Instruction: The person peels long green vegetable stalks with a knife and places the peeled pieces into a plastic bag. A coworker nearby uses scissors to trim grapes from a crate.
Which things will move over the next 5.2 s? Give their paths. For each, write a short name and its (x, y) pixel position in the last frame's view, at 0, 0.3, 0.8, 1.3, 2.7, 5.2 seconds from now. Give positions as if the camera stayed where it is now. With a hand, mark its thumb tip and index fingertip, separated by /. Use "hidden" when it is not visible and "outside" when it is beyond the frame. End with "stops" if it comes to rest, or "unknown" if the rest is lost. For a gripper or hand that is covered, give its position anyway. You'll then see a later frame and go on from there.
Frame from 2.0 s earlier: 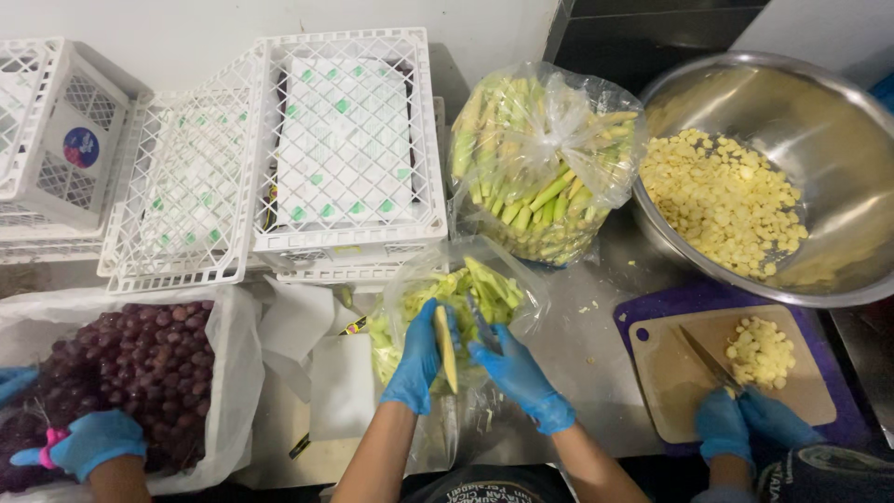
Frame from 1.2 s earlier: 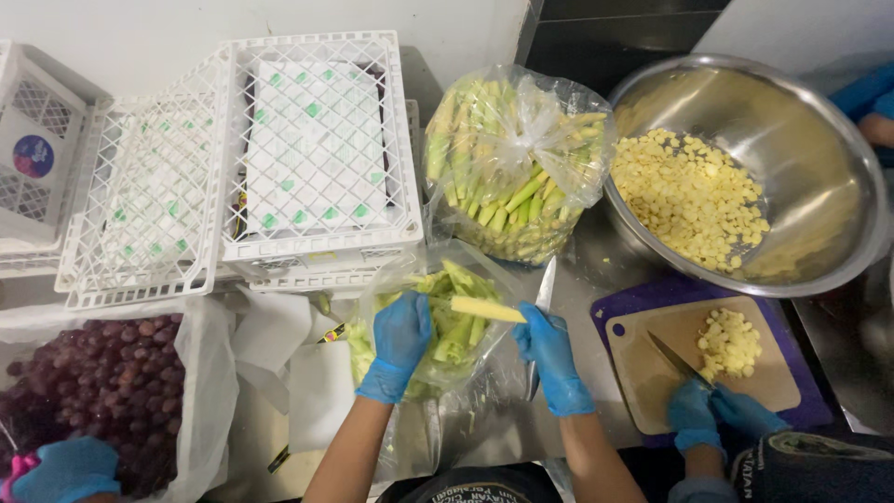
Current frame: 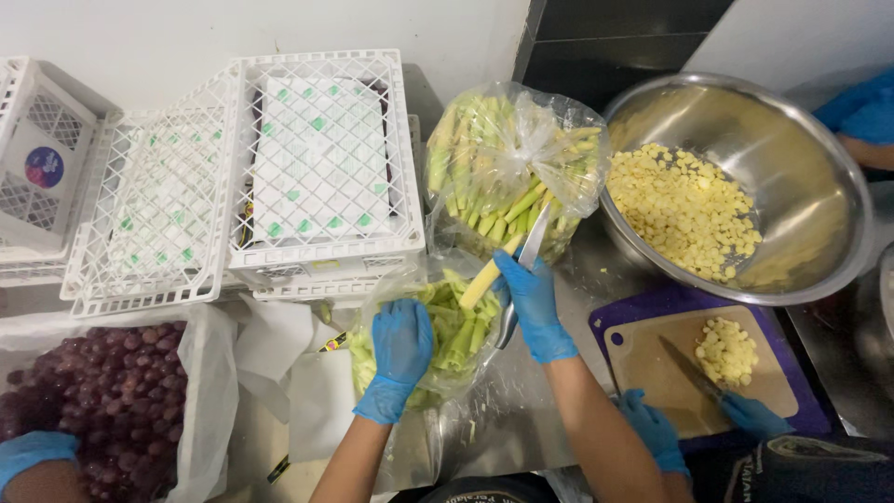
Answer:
steel kitchen knife: (522, 272) (514, 284) (619, 317) (556, 363) (451, 373) (464, 333)
baby corn cob: (487, 275) (480, 286) (582, 308) (695, 389) stops
left hand: (440, 308)/(429, 294) (451, 298)/(447, 296) (418, 345)/(412, 331) (530, 205)/(530, 201) (402, 311)/(414, 296) (426, 298)/(421, 303)
right hand: (498, 256)/(497, 267) (498, 265)/(501, 274) (604, 285)/(599, 292) (589, 296)/(557, 299) (457, 386)/(463, 391) (498, 315)/(500, 300)

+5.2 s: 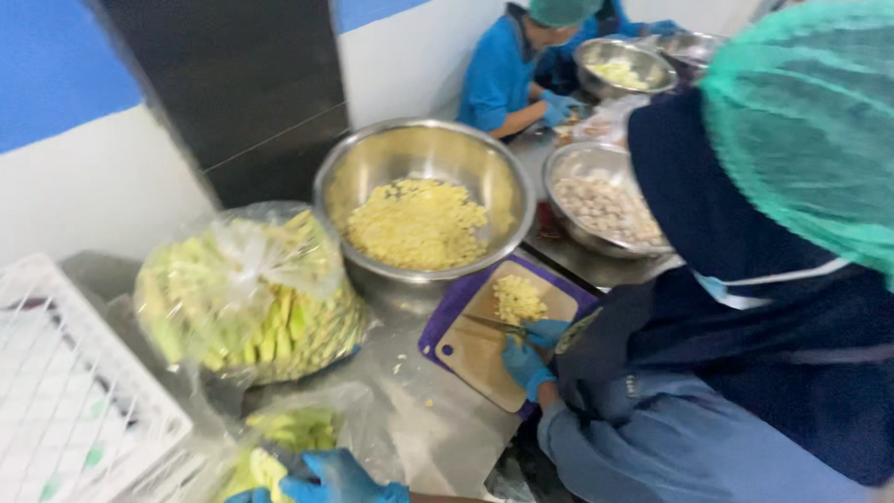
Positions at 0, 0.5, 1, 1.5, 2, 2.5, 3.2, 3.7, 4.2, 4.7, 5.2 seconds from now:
steel kitchen knife: (298, 468) (294, 441) (345, 405) (349, 422) (357, 452) (352, 437) (347, 421) (343, 427) (349, 422) (341, 434) (351, 422)
baby corn cob: (271, 475) (230, 419) (215, 455) (169, 495) outside outside (225, 490) outside outside outside outside
left hand: (255, 460)/(255, 468) (282, 475)/(275, 476) (279, 483)/(286, 467) (281, 473)/(275, 452) (285, 480)/(264, 466) (287, 469)/(292, 479) (262, 475)/(228, 472) (280, 455)/(286, 441) (297, 472)/(289, 467) (291, 475)/(281, 458) (279, 487)/(266, 471)
right hand: (318, 425)/(314, 408) (284, 454)/(279, 431) (323, 410)/(339, 416) (339, 418)/(342, 431) (297, 480)/(287, 466) (312, 481)/(314, 475) (326, 443)/(319, 436) (316, 439)/(322, 453) (320, 430)/(330, 450) (314, 452)/(311, 452) (323, 435)/(320, 442)

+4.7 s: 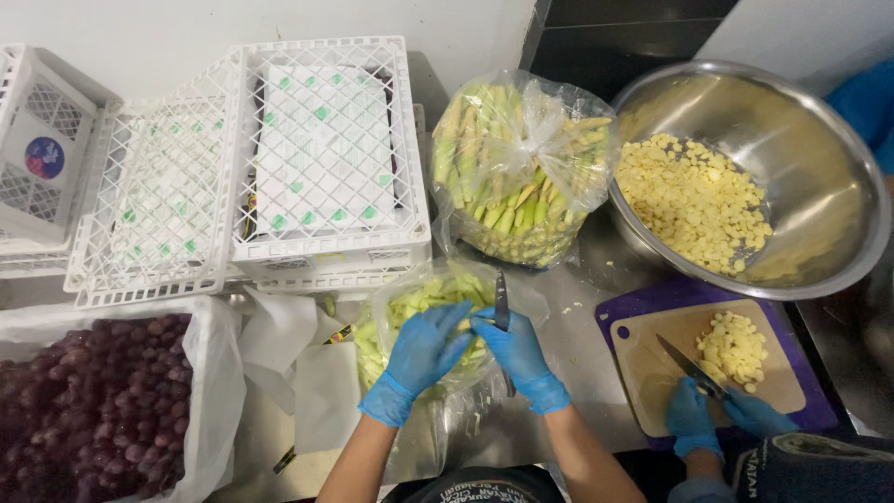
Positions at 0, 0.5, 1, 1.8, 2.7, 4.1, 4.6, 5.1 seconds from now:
steel kitchen knife: (503, 327) (518, 326) (516, 336) hidden (491, 367) (523, 335) (492, 353) (495, 343)
baby corn cob: (467, 324) (467, 319) (476, 326) (691, 348) (691, 348) (691, 348) hidden hidden
left hand: (458, 326)/(457, 308) (444, 327)/(442, 308) (457, 332)/(454, 311) (433, 364)/(425, 348) (447, 316)/(448, 299) (470, 359)/(450, 323) (446, 340)/(456, 325) (442, 320)/(448, 332)
right hand: (477, 323)/(473, 320) (492, 317)/(485, 320) (485, 331)/(482, 328) (574, 287)/(576, 281) (467, 376)/(465, 361) (505, 324)/(500, 317) (456, 349)/(463, 323) (484, 330)/(487, 316)

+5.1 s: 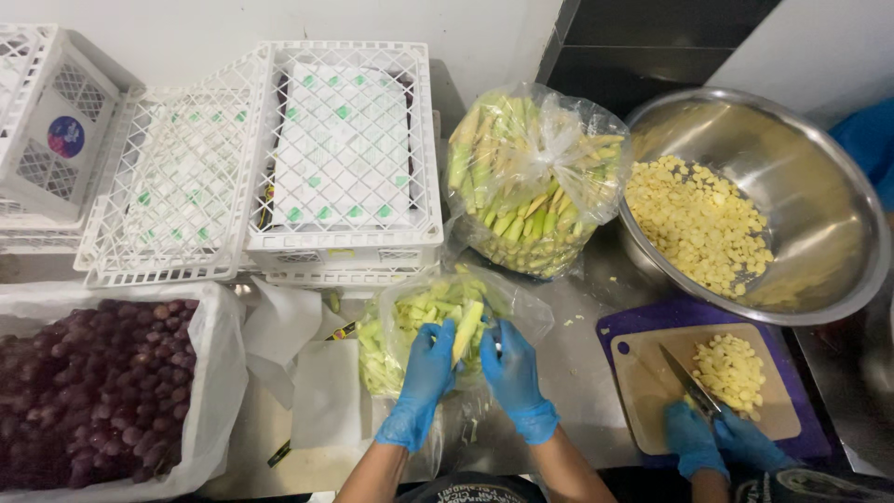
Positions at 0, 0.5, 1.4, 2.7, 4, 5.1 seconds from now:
steel kitchen knife: (499, 349) (482, 368) (499, 360) (498, 360) (491, 361) (524, 355)
baby corn cob: (465, 333) (438, 322) (457, 350) (454, 323) (446, 364) (468, 350)
left hand: (447, 323)/(451, 335) (443, 340)/(424, 304) (459, 352)/(448, 329) (457, 327)/(455, 312) (443, 304)/(456, 306) (447, 307)/(452, 317)
right hand: (488, 335)/(492, 322) (473, 350)/(473, 362) (487, 336)/(479, 338) (500, 321)/(475, 325) (468, 344)/(461, 349) (492, 351)/(489, 338)

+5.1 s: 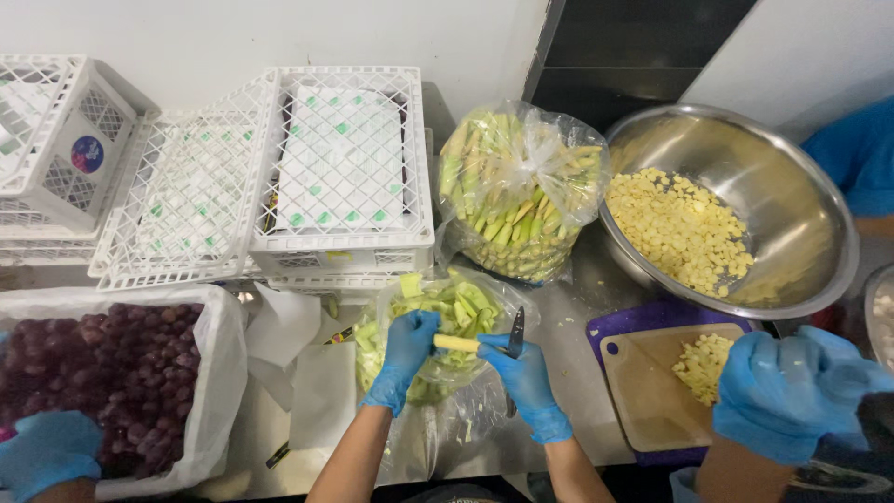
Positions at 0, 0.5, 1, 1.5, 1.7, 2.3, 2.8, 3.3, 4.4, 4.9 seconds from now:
steel kitchen knife: (514, 351) (490, 365) (503, 381) (509, 376) (508, 385) hidden hidden (541, 281) (477, 328) (521, 321)
baby corn cob: (460, 344) (466, 345) (477, 342) (485, 344) (490, 332) (674, 380) stops
baby corn cob: hidden hidden hidden hidden hidden hidden hidden (506, 259) (458, 286) (470, 301)
left hand: (440, 305)/(445, 316) (438, 285)/(450, 298) (470, 332)/(456, 302) (460, 322)/(460, 317) (420, 296)/(424, 323) (414, 315)/(427, 305) (432, 308)/(441, 287) (488, 319)/(489, 278) (455, 294)/(466, 284) (477, 320)/(474, 295)
right hand: (483, 348)/(481, 336) (470, 342)/(462, 351) (494, 348)/(484, 361) (493, 344)/(486, 356) (505, 350)/(494, 351) (515, 307)/(545, 286) (484, 231)/(501, 216) (523, 256)/(508, 248) (481, 345)/(481, 348) (495, 320)/(500, 308)

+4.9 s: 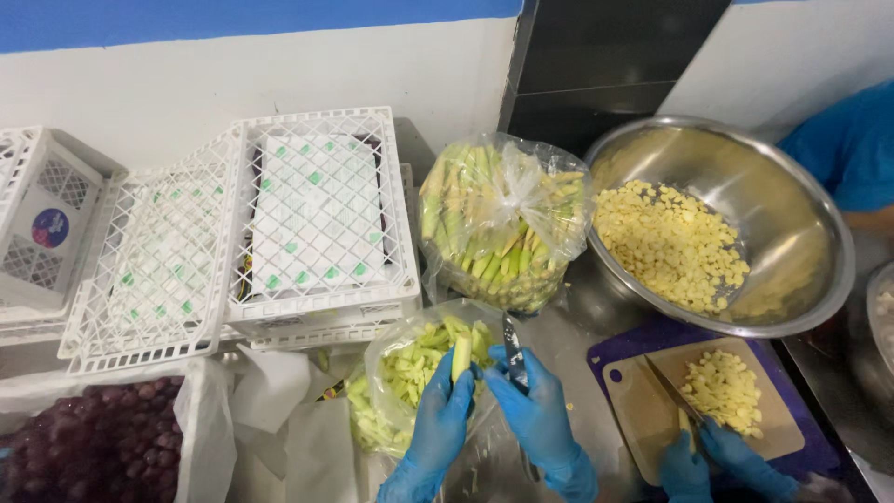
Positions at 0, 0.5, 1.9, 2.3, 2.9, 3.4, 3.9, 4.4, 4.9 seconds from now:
steel kitchen knife: (517, 372) (499, 373) hidden (477, 394) (506, 365) (528, 368) (545, 308) (562, 252) hidden
baby corn cob: (461, 356) (453, 357) (419, 370) (427, 382) (445, 369) (466, 361) (607, 317) stops
left hand: (470, 374)/(466, 344) (451, 353)/(461, 361) (447, 365)/(440, 353) (428, 348)/(426, 321) (441, 349)/(443, 347) (451, 373)/(448, 363) (441, 393)/(434, 370) (437, 407)/(429, 385) (448, 374)/(452, 358)
right hand: (490, 372)/(494, 358) (471, 372)/(471, 358) (460, 393)/(462, 385) (451, 393)/(456, 380) (476, 353)/(473, 359) (507, 348)/(502, 358) (544, 291)/(546, 281) (503, 244)/(505, 234) (501, 296)/(499, 284)

